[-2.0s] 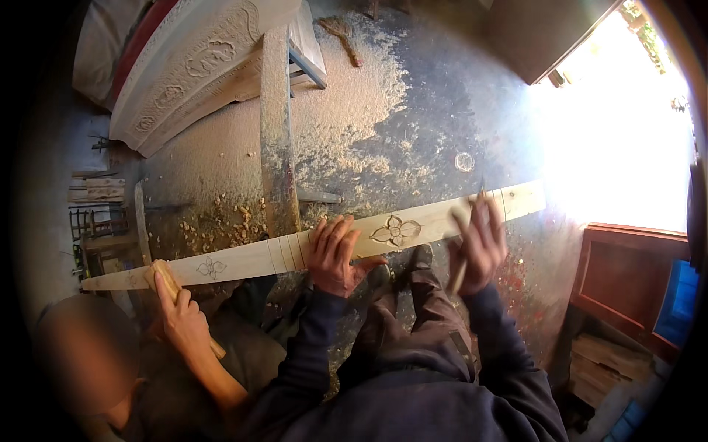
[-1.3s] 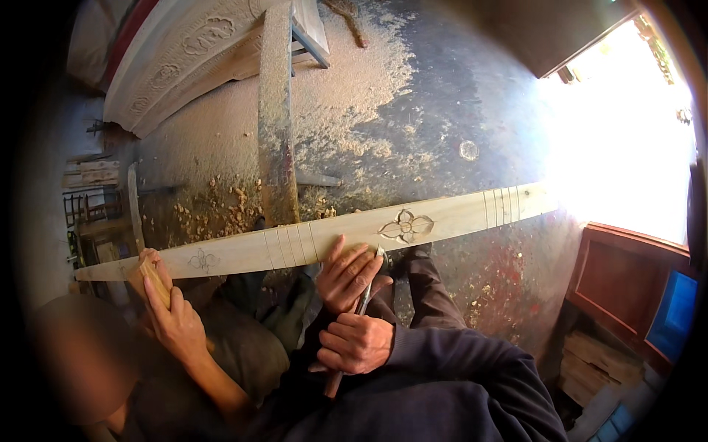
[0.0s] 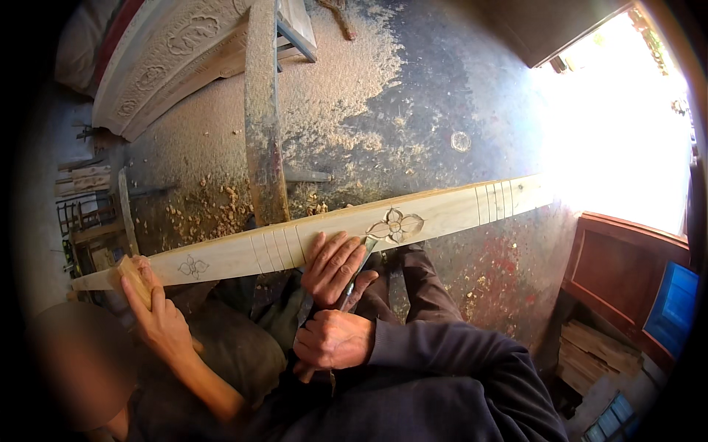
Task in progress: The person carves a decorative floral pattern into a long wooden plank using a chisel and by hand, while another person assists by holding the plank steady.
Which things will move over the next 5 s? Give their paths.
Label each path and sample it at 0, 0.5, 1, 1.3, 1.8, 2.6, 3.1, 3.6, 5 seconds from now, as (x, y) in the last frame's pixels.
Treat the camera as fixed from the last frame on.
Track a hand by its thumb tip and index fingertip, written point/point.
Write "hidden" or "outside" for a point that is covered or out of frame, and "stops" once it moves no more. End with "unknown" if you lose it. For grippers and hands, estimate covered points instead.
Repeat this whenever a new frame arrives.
wood-handled chisel: (340, 307) (334, 305) (330, 307) (330, 300) (329, 290) (333, 291) (332, 307) (335, 297) (337, 297)
left hand: (376, 270)/(360, 247) (371, 271)/(358, 247) (273, 353)/(297, 324) (262, 341)/(296, 317) (301, 324)/(296, 319) (302, 328)/(296, 321) (305, 340)/(300, 335) (306, 339)/(301, 332) (308, 335)/(306, 328)
right hand: (304, 364)/(313, 348) (300, 375)/(303, 346) (313, 355)/(315, 324) (316, 339)/(321, 310) (308, 333)/(317, 310) (314, 325)/(323, 305) (319, 332)/(322, 314) (317, 331)/(323, 312) (323, 325)/(330, 303)

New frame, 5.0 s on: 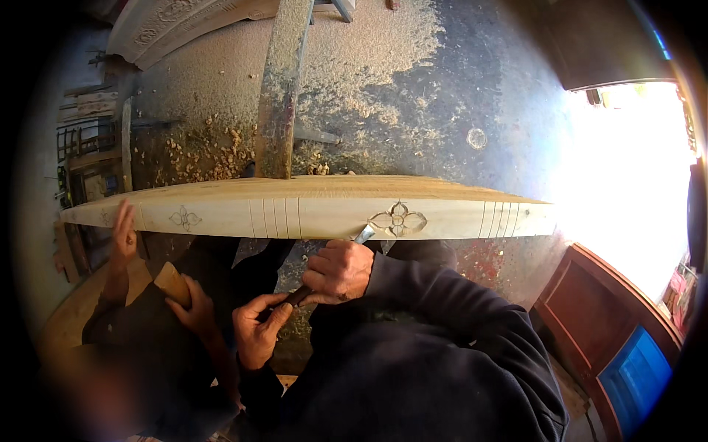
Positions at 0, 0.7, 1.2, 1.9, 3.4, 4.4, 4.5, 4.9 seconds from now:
wood-handled chisel: (324, 273) (316, 285) (315, 286) (321, 287) (334, 281) (328, 289) stops
left hand: (288, 305)/(288, 296) (215, 361)/(247, 287) (227, 370)/(246, 292) (245, 386)/(260, 301) (309, 321)/(303, 302) (239, 371)/(252, 304) (268, 329)/(271, 303) (290, 347)/(273, 310)
right hand: (305, 298)/(317, 279) (304, 308)/(319, 280) (307, 308)/(318, 280) (314, 310)/(329, 279) (318, 313)/(334, 283) stops

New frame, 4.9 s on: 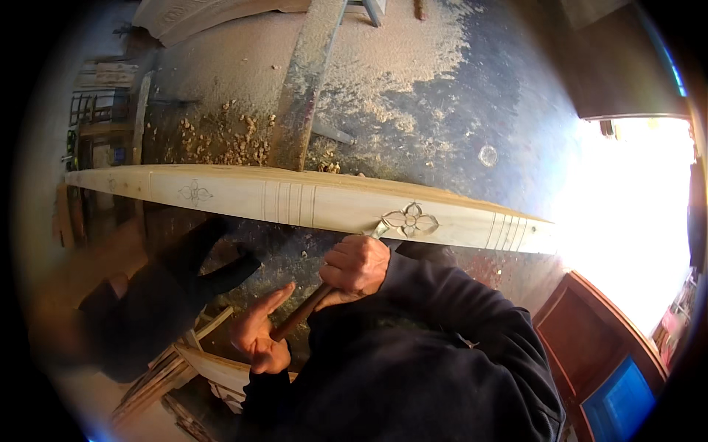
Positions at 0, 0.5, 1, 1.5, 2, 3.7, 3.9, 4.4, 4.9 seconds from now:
wood-handled chisel: (332, 282) (335, 284) (338, 282) (341, 288) (340, 278) (330, 279) (332, 279) (334, 278) (352, 289)
left hand: (287, 338)/(275, 298) (255, 378)/(244, 309) (296, 355)/(287, 296) (308, 328)/(307, 313) (299, 325)/(303, 302) (238, 344)/(264, 294) (256, 329)/(261, 290) (247, 355)/(270, 290) (323, 333)/(321, 309)
right hand: (320, 311)/(340, 278) (324, 311)/(344, 279) (329, 309)/(349, 279) (323, 316)/(345, 286) (321, 312)/(341, 279) (316, 305)/(335, 277) (318, 301)/(337, 273) (323, 303)/(342, 274) (338, 319)/(354, 287)

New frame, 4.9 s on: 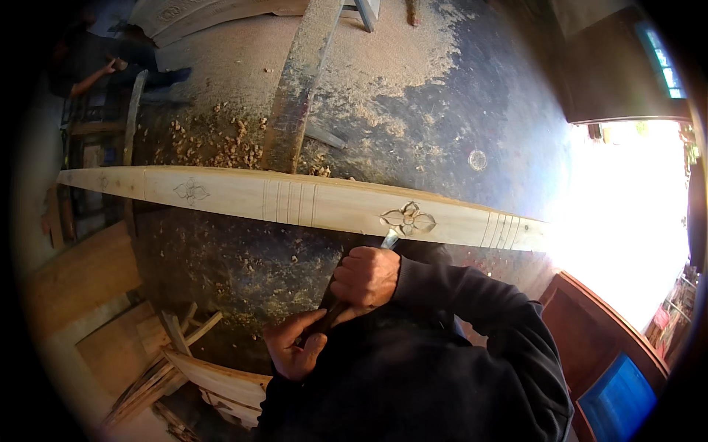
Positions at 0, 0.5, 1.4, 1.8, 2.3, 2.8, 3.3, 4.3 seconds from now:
wood-handled chisel: (350, 287) (344, 286) (346, 281) (348, 281) (353, 287) (392, 292) (436, 306) (307, 296)
left hand: (323, 332)/(319, 308) (318, 325)/(315, 307) (286, 323)/(280, 302) (292, 323)/(288, 306) (328, 343)/(302, 305) (340, 349)/(336, 309) (395, 251)/(382, 220) (352, 240)/(360, 223)
right hand: (336, 318)/(352, 286) (331, 317)/(343, 284) (327, 315)/(343, 281) (333, 314)/(344, 281) (349, 319)/(355, 285) (388, 293)/(401, 282) (418, 316)/(449, 299) (314, 294)/(305, 283)

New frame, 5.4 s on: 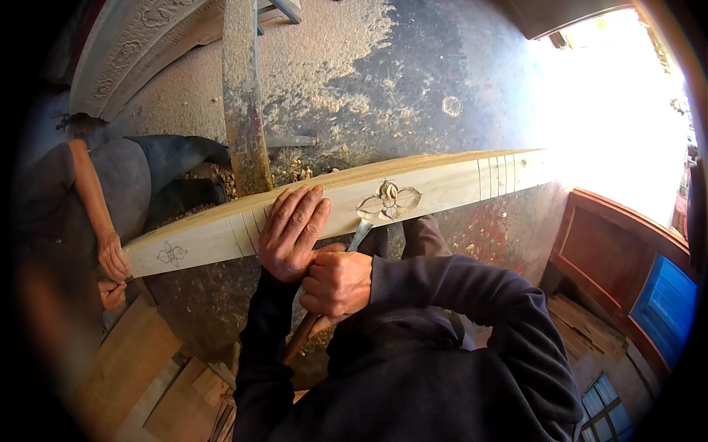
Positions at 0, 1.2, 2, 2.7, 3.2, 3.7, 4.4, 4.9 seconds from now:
wood-handled chisel: (327, 291) (327, 291) (333, 290) (333, 296) (329, 287) (359, 324) (391, 328) (365, 293)
left hand: (346, 238)/(324, 199) (345, 237)/(323, 200) (339, 229)/(323, 201) (331, 224)/(323, 203) (339, 226)/(322, 202) (346, 231)/(324, 199) (378, 276)/(406, 252) (352, 252)/(372, 249)
right hand: (315, 326)/(320, 294) (313, 326)/(320, 294) (319, 326)/(333, 295) (320, 333)/(331, 297) (319, 307)/(331, 287) (342, 322)/(363, 317) (357, 325)/(384, 298) (390, 329)/(393, 312)

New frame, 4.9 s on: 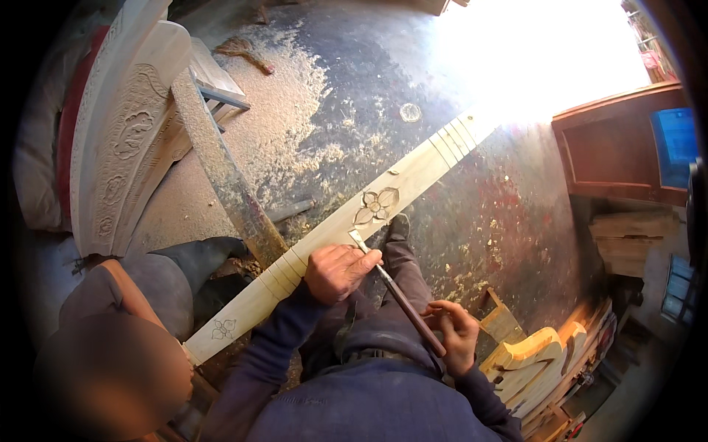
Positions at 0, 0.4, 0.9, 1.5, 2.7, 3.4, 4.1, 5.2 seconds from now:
left hand: (369, 263)/(380, 250) (369, 260)/(375, 245) (379, 255)/(361, 242) (372, 255)/(372, 238) stops
right hand: (434, 314)/(430, 298) (409, 333)/(411, 305) (398, 332)/(404, 302) (396, 335)/(400, 303) (393, 337)/(398, 305) (391, 334)/(396, 303) (403, 335)/(404, 303) (396, 335)/(400, 304)

